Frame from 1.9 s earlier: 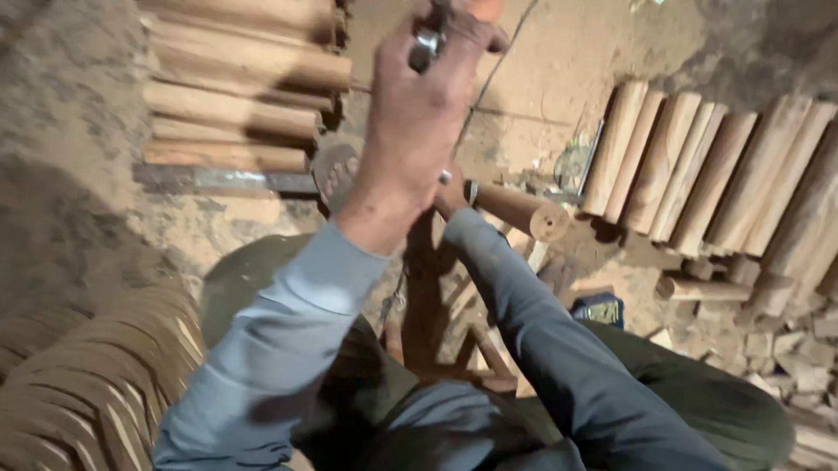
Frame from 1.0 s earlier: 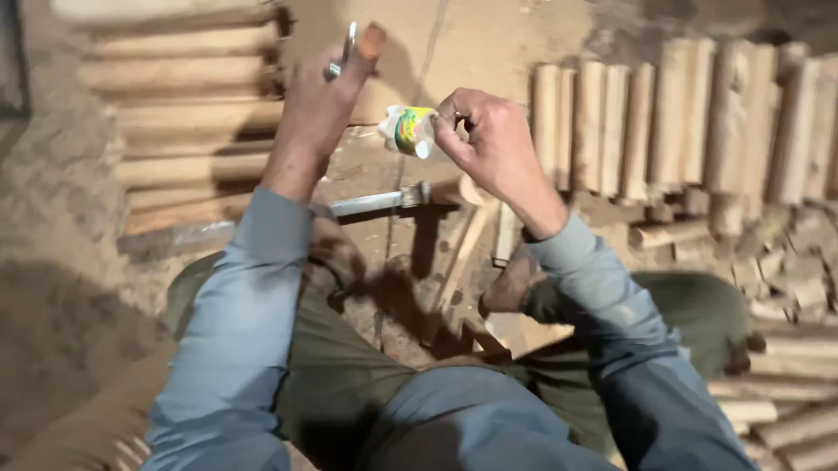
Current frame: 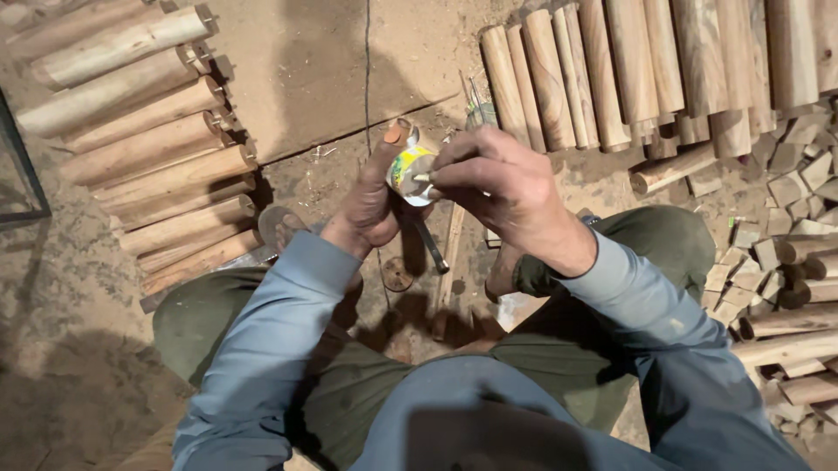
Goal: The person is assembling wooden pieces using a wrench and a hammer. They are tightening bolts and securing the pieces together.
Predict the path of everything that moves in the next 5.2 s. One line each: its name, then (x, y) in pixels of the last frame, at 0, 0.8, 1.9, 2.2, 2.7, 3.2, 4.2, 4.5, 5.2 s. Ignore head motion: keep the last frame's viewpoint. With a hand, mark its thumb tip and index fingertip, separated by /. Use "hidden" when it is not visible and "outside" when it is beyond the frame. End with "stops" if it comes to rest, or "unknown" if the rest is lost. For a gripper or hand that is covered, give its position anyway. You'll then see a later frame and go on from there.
pair of steel wrenches: (416, 222) (416, 208) (417, 205) (411, 205) (391, 184) (384, 182) (214, 169) (221, 161) (360, 213)
small cup with yellow-green label: (415, 175) (401, 164) (404, 162) (402, 159) (397, 151) (383, 143) (326, 118) (335, 136) (355, 179)
small threaded metal bolt: (423, 178) hidden (437, 150) (425, 159) (423, 169) (444, 169) (326, 81) (351, 99) (448, 168)
left hand: (390, 131)/(430, 155) (376, 127)/(417, 141) (378, 124)/(413, 136) (369, 122)/(405, 133) (367, 120)/(399, 131) (352, 115)/(380, 128) (160, 127)/(182, 124) (201, 121)/(204, 112) (360, 170)/(359, 163)
right hand: (434, 193)/(436, 174) (455, 186)/(439, 177) (452, 173)/(445, 165) (452, 177)/(445, 166) (443, 161)/(442, 162) (468, 162)/(462, 164) (328, 104)/(334, 114) (344, 169)/(347, 176) (448, 182)/(452, 171)

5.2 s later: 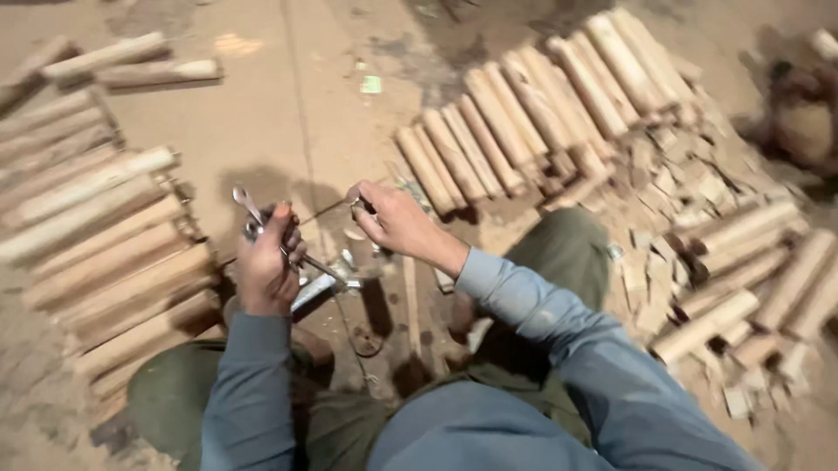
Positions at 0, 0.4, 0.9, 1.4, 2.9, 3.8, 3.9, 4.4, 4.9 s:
pair of steel wrenches: (291, 249) (377, 279) (394, 294) (396, 298) (393, 291) stops
small cup with yellow-green label: (282, 250) (295, 268) stops
small threaded metal bolt: (356, 200) (417, 223) (412, 226) (407, 229) (392, 258) (396, 254) (397, 259) stops
left hand: (287, 211)/(286, 209) (389, 258)/(387, 254) (394, 248)/(386, 251) (394, 256)/(392, 252) (379, 259)/(378, 238) (380, 257)/(377, 244) stops
right hand: (357, 210)/(360, 203) (424, 251)/(424, 241) (415, 278)/(409, 260) (416, 241)/(417, 231) (396, 263)/(389, 256) (399, 259)/(397, 251) (399, 264)/(397, 257) (398, 266)/(392, 257) (389, 273)/(394, 263)

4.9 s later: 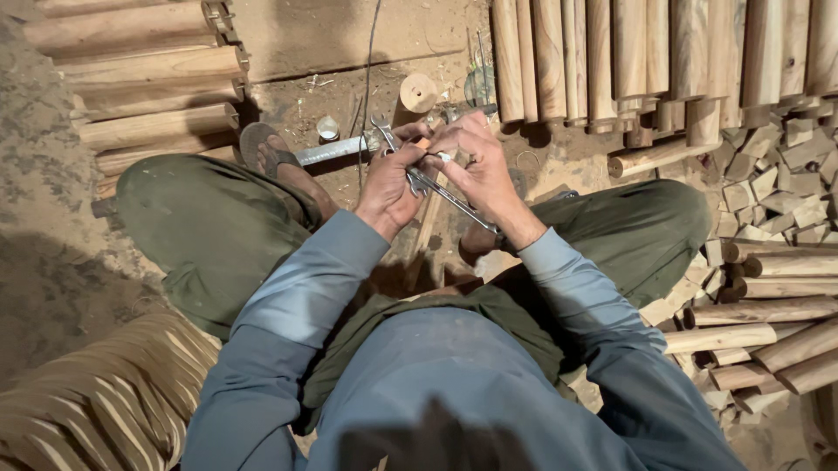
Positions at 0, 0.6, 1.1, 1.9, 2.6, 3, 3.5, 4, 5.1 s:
pair of steel wrenches: (431, 183) (432, 183) (422, 204) (414, 203) (435, 209) (419, 186) (419, 203) (417, 206) (427, 205)
small threaded metal bolt: (440, 156) (453, 143) (462, 122) (471, 125) (468, 126) (477, 121) (473, 116) (464, 120) (458, 127)
left hand: (423, 149)/(419, 129) (427, 152)/(421, 129) (436, 144)/(437, 154) (430, 136)/(448, 158) (439, 150)/(448, 160) (428, 137)/(433, 143) (437, 144)/(445, 155) stops
right hand: (429, 162)/(438, 152) (429, 152)/(455, 147) (452, 133)/(452, 133) (460, 138)/(459, 140) (454, 136)/(454, 141) (455, 132)/(462, 139) (458, 130)/(461, 130) (455, 129)/(467, 137) (444, 138)/(444, 140)

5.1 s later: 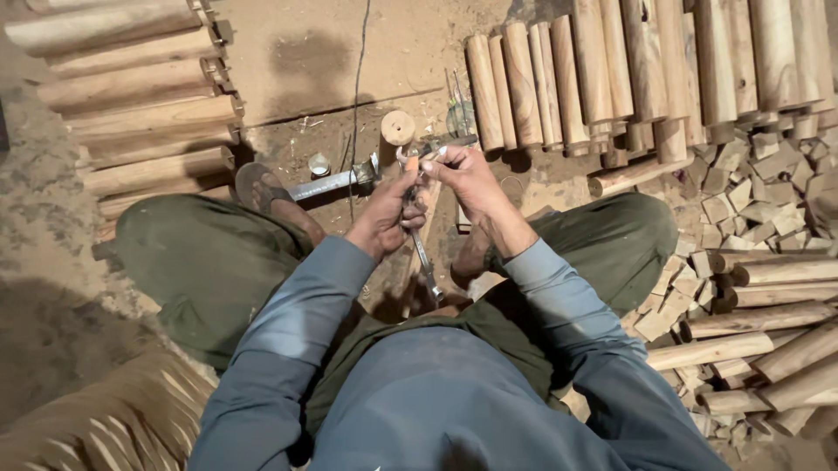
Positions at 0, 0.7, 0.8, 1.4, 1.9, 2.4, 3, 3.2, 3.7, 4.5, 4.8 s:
pair of steel wrenches: (414, 229) (423, 231) (421, 227) (420, 223) (427, 223) (427, 214) (420, 204) (417, 205) (413, 219) stops
small threaded metal bolt: (437, 156) (438, 156) (434, 151) (435, 149) (441, 166) (422, 176) (425, 167) (431, 163) (437, 166) (446, 164) (446, 162)
left hand: (415, 171)/(423, 182) (413, 171)/(423, 182) (413, 170)/(423, 182) (413, 170)/(421, 181) (410, 167)/(424, 173) (403, 165)/(423, 160) (409, 165)/(414, 160) (414, 170)/(415, 170) (418, 175)/(423, 171) stops
right hand: (425, 166)/(426, 168) (426, 163)/(424, 163) (427, 159)/(426, 164) (428, 159)/(432, 165) (431, 172)/(429, 165) (421, 181)/(417, 174) (422, 172)/(421, 164) (426, 170)/(426, 163) (432, 172)/(436, 172) (438, 169)/(434, 163) (436, 167)/(446, 169)

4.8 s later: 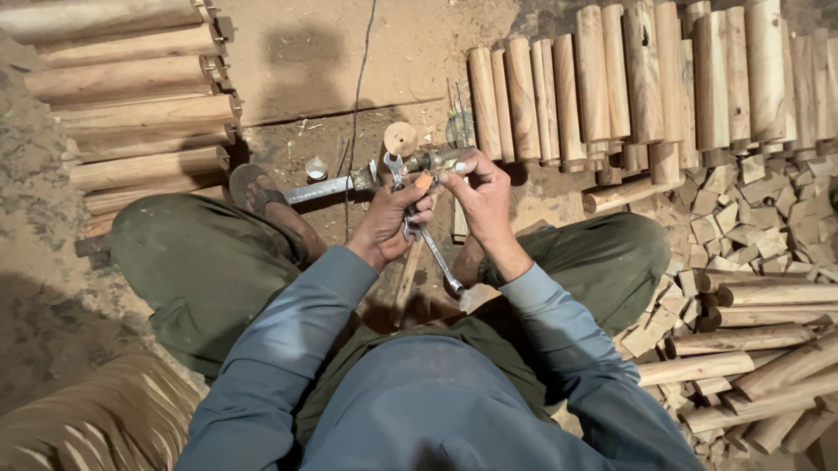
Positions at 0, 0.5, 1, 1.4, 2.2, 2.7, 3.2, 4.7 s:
right hand: (443, 175)/(453, 177) (443, 173)/(448, 174) (440, 174)/(447, 172) (442, 176)/(450, 177) (439, 176)/(444, 173) (438, 179)/(441, 164) (439, 171)/(442, 167) (441, 174)/(437, 170)

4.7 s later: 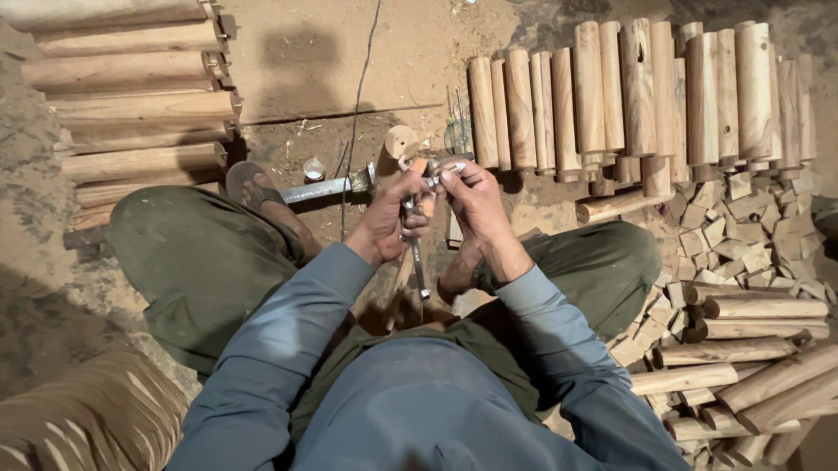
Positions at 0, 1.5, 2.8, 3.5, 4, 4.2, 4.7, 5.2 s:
pair of steel wrenches: (412, 233) hidden (367, 132) (401, 140) (402, 145) (402, 144) (391, 144) (394, 141)
small threaded metal bolt: (450, 171) (454, 169) hidden (418, 138) (416, 144) (416, 144) (405, 141) (413, 137)
left hand: (421, 174)/(427, 190) (424, 180)/(425, 183) (387, 140)/(381, 134) (414, 154)/(406, 128) (419, 151)/(410, 133) (417, 151)/(415, 138) (408, 147)/(413, 133) (412, 147)/(416, 130)
right hand: (445, 177)/(441, 172) (446, 171)/(443, 172) (414, 142)/(406, 116) (421, 152)/(416, 97) (440, 152)/(446, 93) (458, 156)/(470, 114) (448, 169)/(443, 144) (423, 221)/(411, 212)

